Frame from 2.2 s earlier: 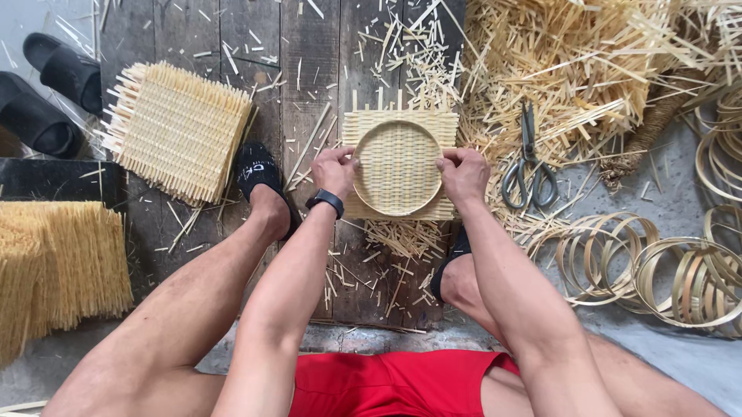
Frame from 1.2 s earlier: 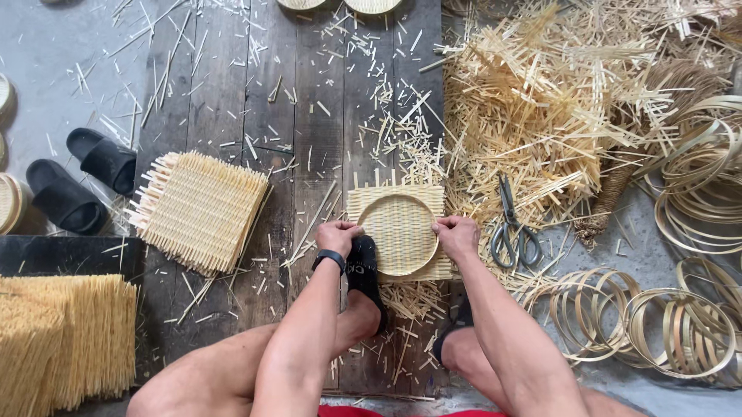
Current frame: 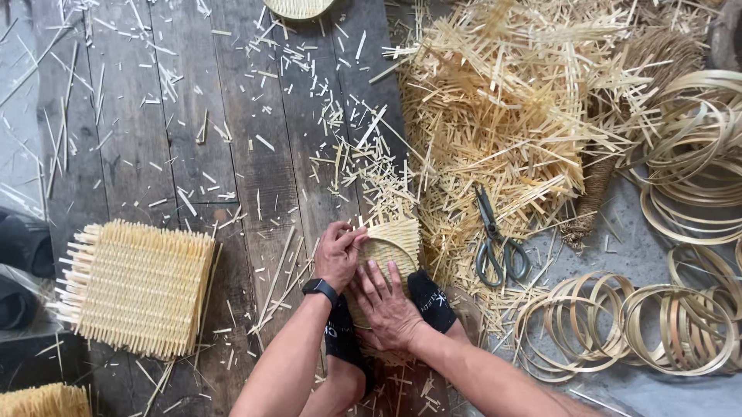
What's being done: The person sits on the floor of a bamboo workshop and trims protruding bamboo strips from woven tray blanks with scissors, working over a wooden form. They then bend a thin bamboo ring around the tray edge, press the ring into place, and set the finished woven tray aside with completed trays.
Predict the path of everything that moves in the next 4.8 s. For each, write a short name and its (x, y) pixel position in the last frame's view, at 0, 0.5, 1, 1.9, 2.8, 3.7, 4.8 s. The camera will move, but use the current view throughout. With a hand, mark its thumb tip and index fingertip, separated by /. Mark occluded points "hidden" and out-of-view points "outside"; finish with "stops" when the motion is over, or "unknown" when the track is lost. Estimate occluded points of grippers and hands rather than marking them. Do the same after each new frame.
metal scissors: (494, 237) (494, 237) (494, 237) (494, 237) (459, 270) (429, 252) (434, 251)
round dark wooden form: hidden hidden hidden (365, 256) (381, 270) stops
woven bamboo tray blank: (383, 272) (382, 267) (375, 280) (370, 262) (383, 272) stops
left hand: (362, 239)/(363, 231) (361, 237)/(360, 229) (360, 229)/(359, 232) (368, 302)/(381, 288) (405, 290)/(369, 246) (401, 299)/(396, 255) (402, 298)/(392, 251)
right hand: (360, 331)/(355, 282) (360, 309)/(348, 284) (369, 233)/(382, 231) (504, 251)/(510, 252) (455, 288)/(473, 263) (441, 259)/(461, 250) (447, 254)/(463, 247)

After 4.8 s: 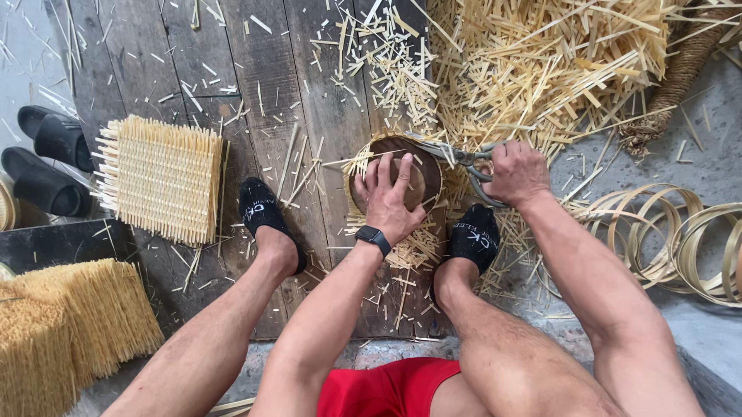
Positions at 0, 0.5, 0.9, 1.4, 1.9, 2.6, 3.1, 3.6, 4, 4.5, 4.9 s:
metal scissors: (461, 158) (453, 153) (465, 154) (464, 151) (467, 153) (465, 153) (472, 155) (542, 126) stops
round dark wooden form: (397, 178) (398, 184) (397, 175) (400, 176) (399, 178) (405, 184) (401, 188) (398, 197) (401, 199) (384, 204) (374, 201)
woven bamboo tray blank: (395, 180) (397, 184) (396, 173) (399, 173) (398, 178) (404, 184) (400, 189) (401, 195) (402, 197) (386, 201) (377, 200)
thin bamboo ring: hidden hidden hidden hidden hidden hidden hidden (401, 195) (402, 197) (386, 201) (377, 200)
left hand: (420, 208)/(409, 153) (401, 226)/(428, 175) (422, 195)/(382, 149) (414, 204)/(399, 148) (411, 207)/(413, 161) (412, 213)/(421, 159) (396, 222)/(428, 180) (383, 148)/(380, 150) (398, 155)/(391, 150) (346, 190)/(343, 188) (336, 188)/(340, 184)
right hand: (479, 164)/(499, 156) (470, 166)/(498, 154) (478, 171)/(505, 156) (475, 169)/(500, 154) (495, 154)/(505, 162) (493, 154)/(503, 156) (489, 167)/(509, 173) (455, 191)/(461, 178) (437, 185)/(442, 185) (423, 205)/(431, 205) (415, 206)/(420, 202)

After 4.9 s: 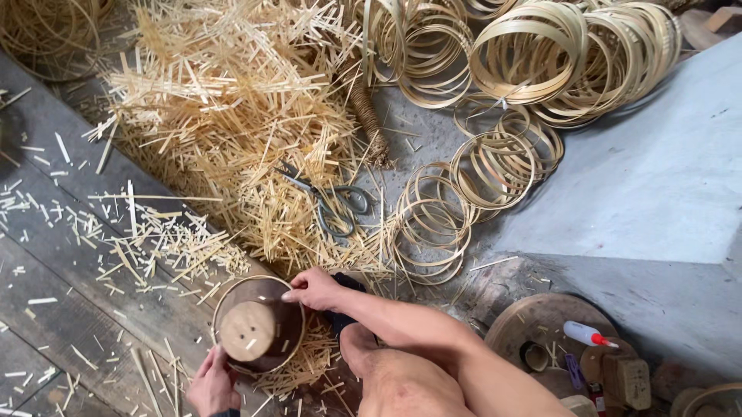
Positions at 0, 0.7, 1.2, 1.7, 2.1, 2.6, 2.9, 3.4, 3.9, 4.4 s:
round dark wooden form: (256, 326) (246, 298) (259, 275) (270, 267) (234, 298) (237, 293) (235, 292) hidden hidden hidden
woven bamboo tray blank: (259, 323) (226, 301) (243, 302) outside hidden hidden hidden hidden hidden hidden
thin bamboo ring: (259, 323) (226, 301) (243, 302) outside hidden hidden hidden hidden hidden hidden
woven bamboo tray blank: outside outside outside outside outside outside outside (214, 306) (211, 315) (211, 315)
left hand: (219, 344)/(223, 337) (233, 338)/(226, 324) (193, 317)/(213, 316) (172, 299)/(184, 296) (207, 318)/(199, 317) outside (124, 405)/(106, 378) (218, 327)/(202, 331) (182, 371)/(159, 380) (144, 380)/(114, 386)
right hand: (285, 302)/(289, 295) (265, 295)/(273, 262) (276, 258)/(268, 270) (302, 238)/(285, 258) (270, 277)/(272, 279) (284, 275)/(288, 283) (271, 242)/(267, 253) (273, 272)/(271, 262) (365, 206)/(370, 196) (444, 198)/(445, 195)

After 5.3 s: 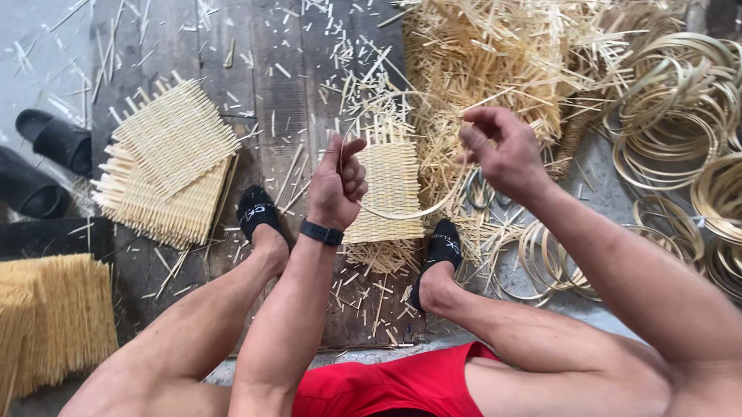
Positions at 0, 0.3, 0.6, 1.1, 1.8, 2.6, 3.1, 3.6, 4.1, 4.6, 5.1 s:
thin bamboo ring: (402, 154) (396, 179) (385, 186) (372, 168) (367, 197) (373, 199) (382, 203) (375, 205) (373, 206) hidden hidden
left hand: (333, 139)/(362, 149) (334, 138)/(349, 157) (325, 144)/(327, 167) (310, 159)/(323, 168) (329, 202)/(322, 197) (335, 203)/(328, 199) (370, 169)/(369, 159) (365, 169)/(364, 170) (377, 188)/(362, 171) (368, 236)/(384, 227) (403, 216)/(378, 175)
right hand: (460, 136)/(455, 136) (437, 119)/(428, 150) (438, 130)/(435, 156) (429, 150)/(424, 156) (406, 190)/(410, 188) (411, 191)/(415, 186) (361, 244)/(351, 201) (372, 171)/(382, 160) (419, 140)/(411, 153) (479, 200)/(489, 196) (472, 213)/(476, 209)

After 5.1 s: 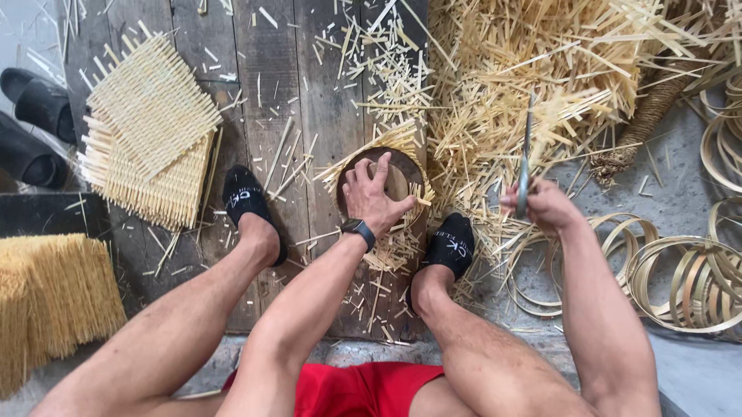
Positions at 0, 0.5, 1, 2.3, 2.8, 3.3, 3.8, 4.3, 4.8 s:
metal scissors: (524, 174) (454, 195) (450, 176) (456, 170) (453, 177) (446, 169) (433, 168) (439, 170) (443, 172)
woven bamboo tray blank: (380, 183) (383, 181) (386, 186) (381, 194) stops
left hand: (414, 203)/(387, 152) (418, 195)/(361, 159) (411, 208)/(376, 153) (396, 228)/(407, 180) (406, 221)/(377, 172) (395, 223)/(389, 173) (381, 228)/(402, 179) (404, 215)/(374, 163) (396, 230)/(392, 180)
right hand: (501, 199)/(508, 192) (452, 220)/(476, 197) (465, 185)/(485, 187) (475, 173)/(491, 178) (476, 173)/(483, 175) (456, 178)/(480, 170) (453, 186)/(470, 169) (456, 180)/(474, 169) (468, 174)/(478, 178)

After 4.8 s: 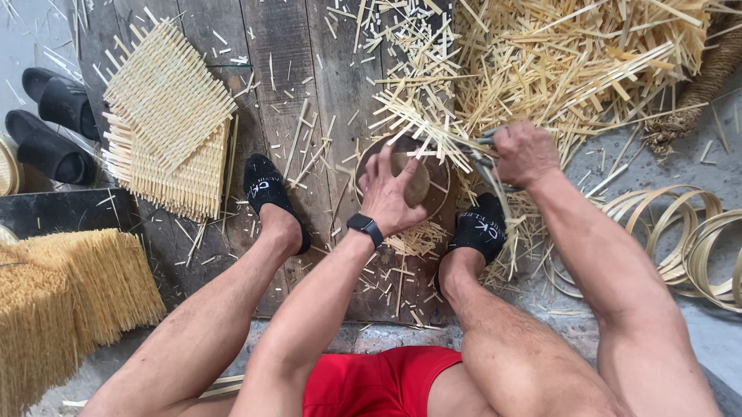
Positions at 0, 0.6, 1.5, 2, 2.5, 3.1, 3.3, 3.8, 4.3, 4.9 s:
metal scissors: (473, 146) (509, 121) (570, 101) stops
round dark wooden form: (403, 178) (404, 180) (415, 193) (415, 189) (419, 164) (432, 162) (443, 175) (458, 173) (405, 147) (414, 153)
woven bamboo tray blank: (403, 178) (404, 180) (416, 192) (417, 190) (420, 165) (418, 153) (389, 174) outside hidden hidden
thin bamboo ring: hidden hidden (416, 192) (417, 190) (420, 165) (418, 153) (389, 174) outside hidden hidden
left hand: (422, 211)/(416, 158) (423, 210)/(432, 162) (418, 142)/(411, 139) (378, 188)/(372, 184) (401, 198)/(405, 197) (400, 167)/(400, 154) (349, 154)/(357, 169) (382, 139)/(390, 146) (282, 118)/(267, 101) (212, 124)/(187, 102)
right hand: (500, 146)/(512, 149) (525, 133)/(546, 139) (448, 167)/(457, 166) (454, 191)/(458, 192) (449, 181)/(447, 189) (416, 190)/(447, 154) (463, 188)/(451, 162) (489, 184)/(471, 156) (442, 170)/(436, 175) (450, 197)/(447, 197)

